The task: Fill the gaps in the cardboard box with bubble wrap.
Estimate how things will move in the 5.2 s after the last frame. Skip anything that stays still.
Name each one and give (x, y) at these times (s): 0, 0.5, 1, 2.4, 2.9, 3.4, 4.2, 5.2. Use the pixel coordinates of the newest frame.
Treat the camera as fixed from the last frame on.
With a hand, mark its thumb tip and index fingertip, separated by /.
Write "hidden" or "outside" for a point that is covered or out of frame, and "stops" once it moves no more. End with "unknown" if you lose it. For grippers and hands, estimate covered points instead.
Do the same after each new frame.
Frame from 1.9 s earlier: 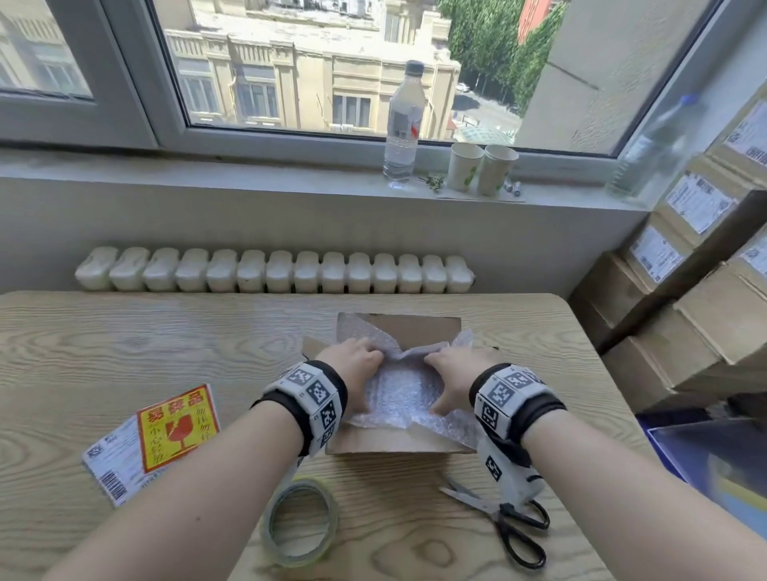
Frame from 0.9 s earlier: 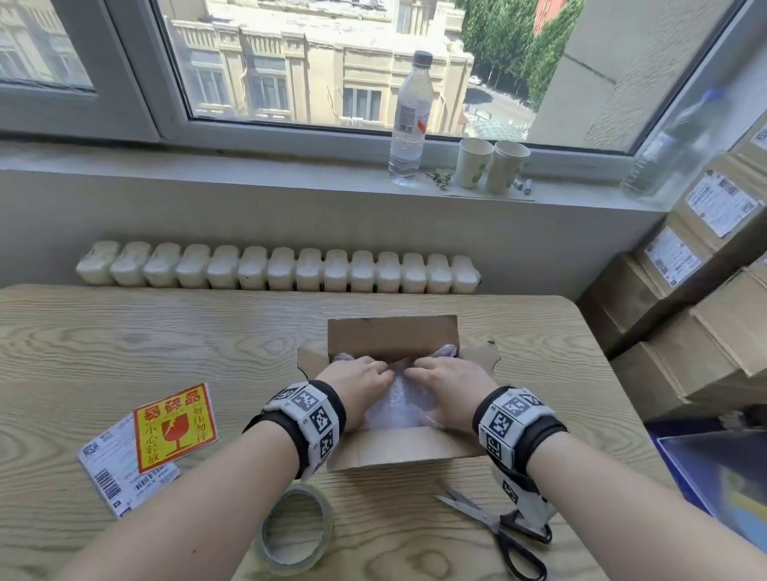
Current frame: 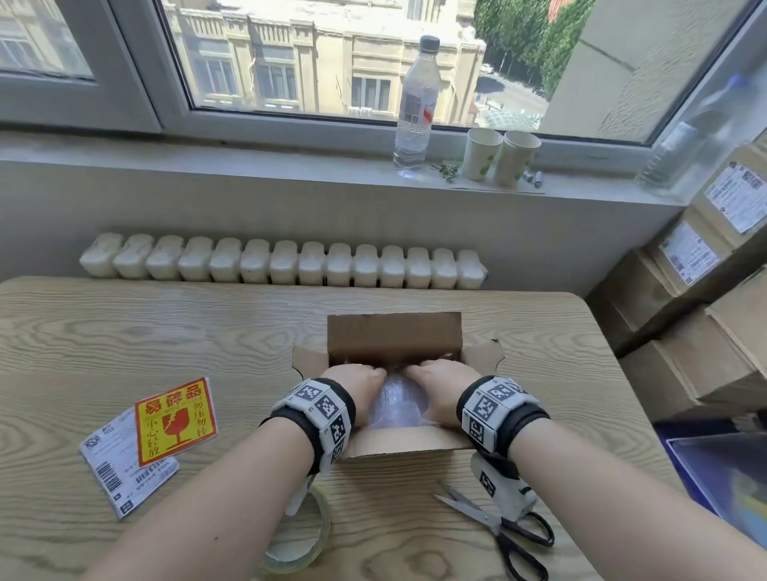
brown cardboard box: (397, 401) (397, 401) (397, 401) (404, 421) (400, 417) (403, 409) (401, 415) (400, 425)
clear bubble wrap: (397, 399) (397, 399) (396, 396) (399, 427) stops
left hand: (365, 404)/(376, 384) (353, 392)/(357, 384) (365, 407)/(375, 371) (359, 423)/(363, 406) (365, 434)/(366, 392) (346, 390)/(347, 390) (356, 356)/(355, 351) (345, 345)/(341, 337)
right hand: (421, 407)/(408, 380) (433, 410)/(429, 385) (419, 414)/(418, 379) (443, 445)/(438, 419) (445, 422)/(439, 401) (459, 414)/(456, 408) (460, 368)/(450, 374) (477, 398)/(461, 394)

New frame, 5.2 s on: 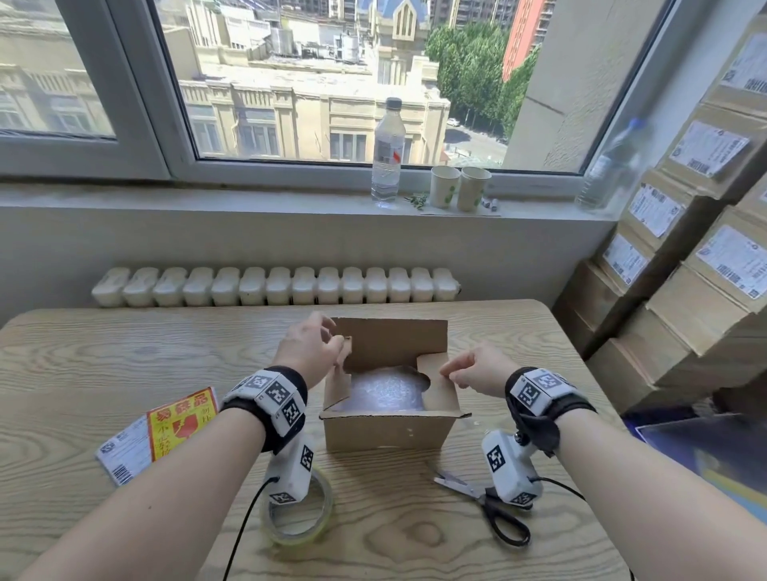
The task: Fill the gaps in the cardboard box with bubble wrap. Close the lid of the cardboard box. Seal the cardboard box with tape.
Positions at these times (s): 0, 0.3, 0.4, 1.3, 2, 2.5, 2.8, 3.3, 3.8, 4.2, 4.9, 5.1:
roll of yellowish packing tape: (297, 507) (297, 507) (297, 507) (297, 507) (297, 507) (297, 507) (297, 507) (305, 506) (284, 441) (296, 360) (400, 295) (415, 286)
left hand: (339, 335)/(335, 330) (337, 357)/(347, 352) (335, 360)/(346, 355) (357, 373)/(357, 330) (348, 381)/(362, 355) (353, 379)/(362, 363) (329, 384)/(331, 379) (275, 492)/(282, 484) (241, 463)/(266, 435) (305, 351)/(308, 359) (413, 274)/(409, 286) (423, 259)/(415, 274)
right hand: (452, 375)/(439, 373) (423, 382)/(436, 372) (418, 392)/(432, 372) (429, 381)/(434, 327) (437, 379)/(405, 351) (393, 391)/(403, 372) (337, 415)/(327, 418) (339, 518)/(326, 506) (289, 435)/(299, 434) (337, 353)/(307, 330) (424, 292)/(411, 270) (443, 295)/(431, 286)

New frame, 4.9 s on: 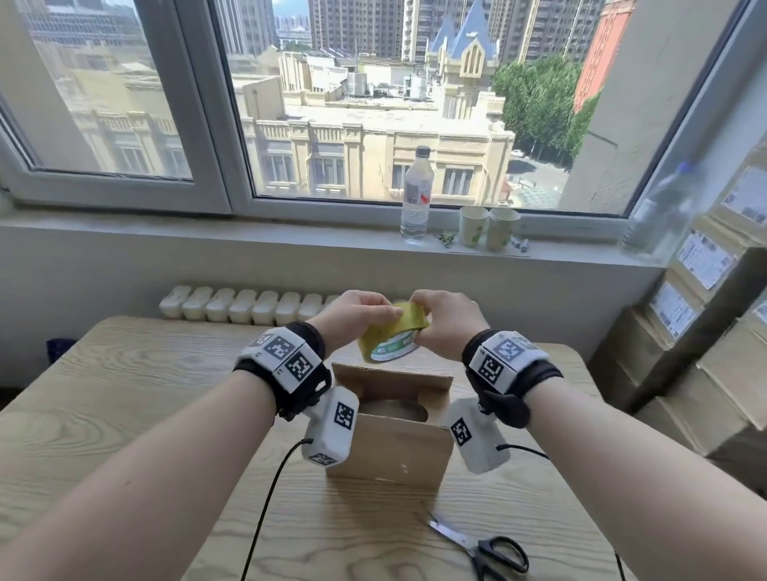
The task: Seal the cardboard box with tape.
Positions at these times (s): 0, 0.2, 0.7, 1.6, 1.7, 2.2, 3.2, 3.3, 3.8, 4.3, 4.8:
roll of yellowish packing tape: (392, 333) (407, 325) (403, 326) (405, 325) (399, 328) (400, 329) (402, 333) (400, 335) (393, 333) (390, 317) (394, 313)
left hand: (401, 314)/(396, 325) (409, 302)/(402, 315) (405, 304)/(399, 318) (403, 303)/(401, 318) (407, 306)/(404, 319) (396, 313)/(401, 313) (378, 326)/(392, 327) (389, 313)/(395, 320) (391, 312)/(390, 319) (395, 299)/(395, 305) (395, 297)/(395, 302)
right hand: (414, 332)/(405, 310) (434, 336)/(422, 327) (430, 335)/(415, 322) (423, 337)/(414, 320) (415, 338)/(408, 314) (417, 337)/(406, 309) (420, 339)/(408, 309) (418, 342)/(408, 311) (414, 340)/(403, 312) (423, 300)/(402, 295) (418, 296)/(395, 291)

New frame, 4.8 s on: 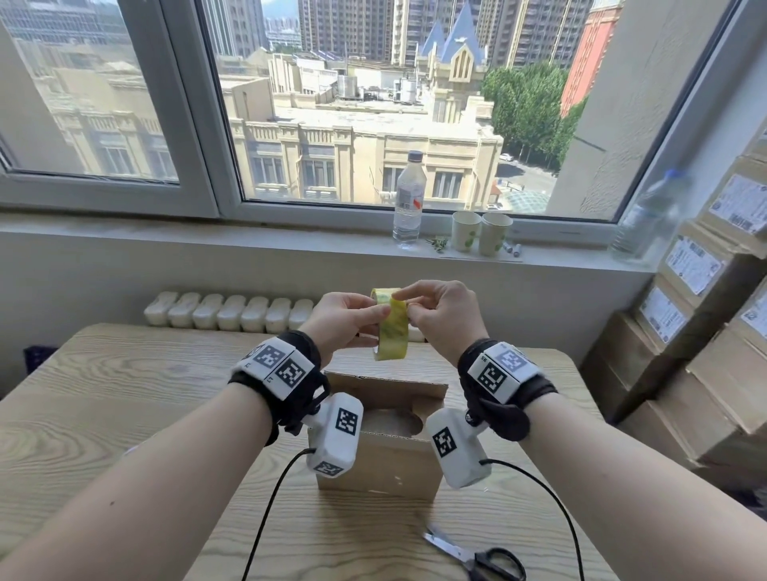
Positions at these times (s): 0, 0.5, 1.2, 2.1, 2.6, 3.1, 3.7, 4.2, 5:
roll of yellowish packing tape: (389, 323) (392, 322) (391, 315) (389, 316) (389, 307) (383, 300) (374, 300) (379, 306) (374, 299)
left hand: (390, 306)/(390, 311) (393, 304)/(392, 310) (391, 298)/(392, 304) (389, 298)/(389, 303) (402, 321)/(392, 299) (401, 314)/(390, 291) (395, 319)/(390, 300) (393, 323)/(387, 305) (398, 309)/(388, 295)
right hand: (413, 305)/(390, 301) (398, 306)/(401, 302) (398, 294)/(404, 293) (399, 293)/(399, 293) (402, 287)/(401, 283) (408, 287)/(402, 275) (404, 293)/(409, 296) (409, 290)/(405, 283) (397, 281)/(394, 283)

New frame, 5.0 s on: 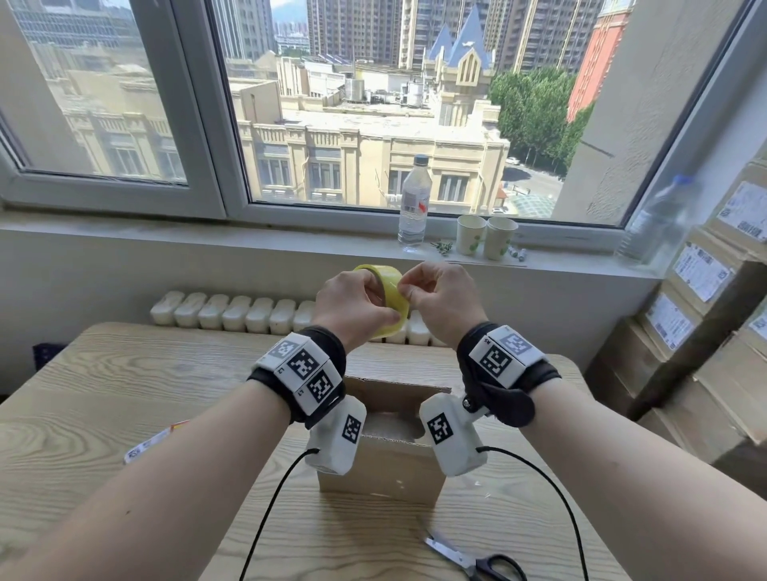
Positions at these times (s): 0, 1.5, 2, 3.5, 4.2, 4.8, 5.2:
brown cardboard box: (386, 442) (386, 442) (386, 442) (406, 446) stops
roll of yellowish packing tape: (379, 302) (378, 320) (359, 351) (391, 417) (400, 418) (390, 414) (398, 422)
left hand: (402, 313)/(393, 298) (391, 299)/(384, 301) (378, 316)/(385, 321) (421, 402)/(407, 402) (430, 401)/(408, 402) (416, 397)/(396, 393) (422, 408)/(406, 399)
right hand: (401, 284)/(398, 287) (406, 298)/(415, 298) (399, 308)/(409, 308) (434, 431)/(429, 418) (430, 411)/(440, 421) (460, 424)/(467, 430) (459, 437)/(463, 445)

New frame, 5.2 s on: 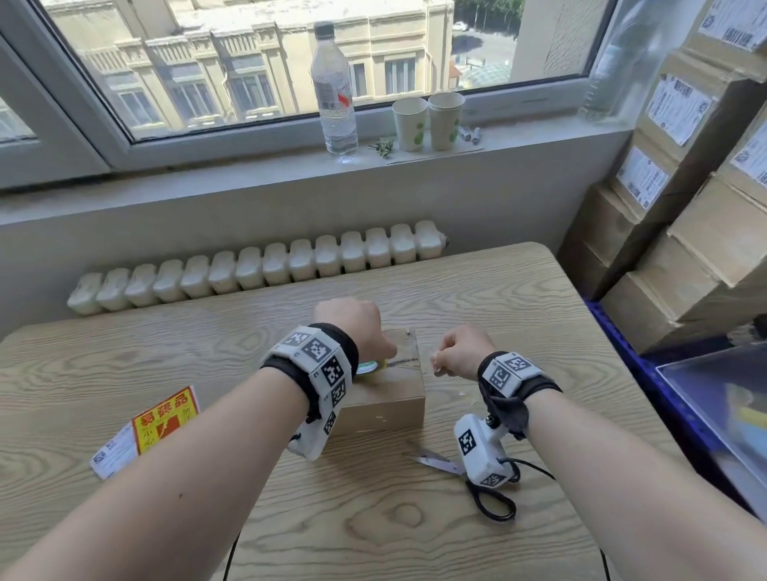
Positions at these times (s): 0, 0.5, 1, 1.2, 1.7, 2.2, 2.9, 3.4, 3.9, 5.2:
brown cardboard box: (373, 385) (373, 385) (372, 389) (370, 391) (357, 398) (336, 399) (321, 400) (319, 390) (338, 366) (355, 344)
roll of yellowish packing tape: (362, 363) (361, 360) (363, 360) (361, 362) (344, 364) (284, 371) (214, 383) (233, 385) (262, 378) (304, 376)
left hand: (385, 342)/(363, 340) (386, 337)/(366, 336) (389, 335)/(366, 340) (388, 337)/(365, 342) (374, 342)/(343, 353) (314, 343)/(286, 355) (242, 357)/(218, 364) (256, 359)/(233, 365) (286, 354)/(266, 363) (318, 353)/(295, 366)
right hand: (432, 359)/(437, 368) (423, 361)/(427, 378) (424, 397)/(398, 318) (405, 409)/(389, 321) (395, 414)/(384, 337) (396, 414)/(383, 327) (365, 419)/(361, 339) (348, 403)/(320, 329) (370, 382)/(344, 311) (329, 358)/(345, 300)

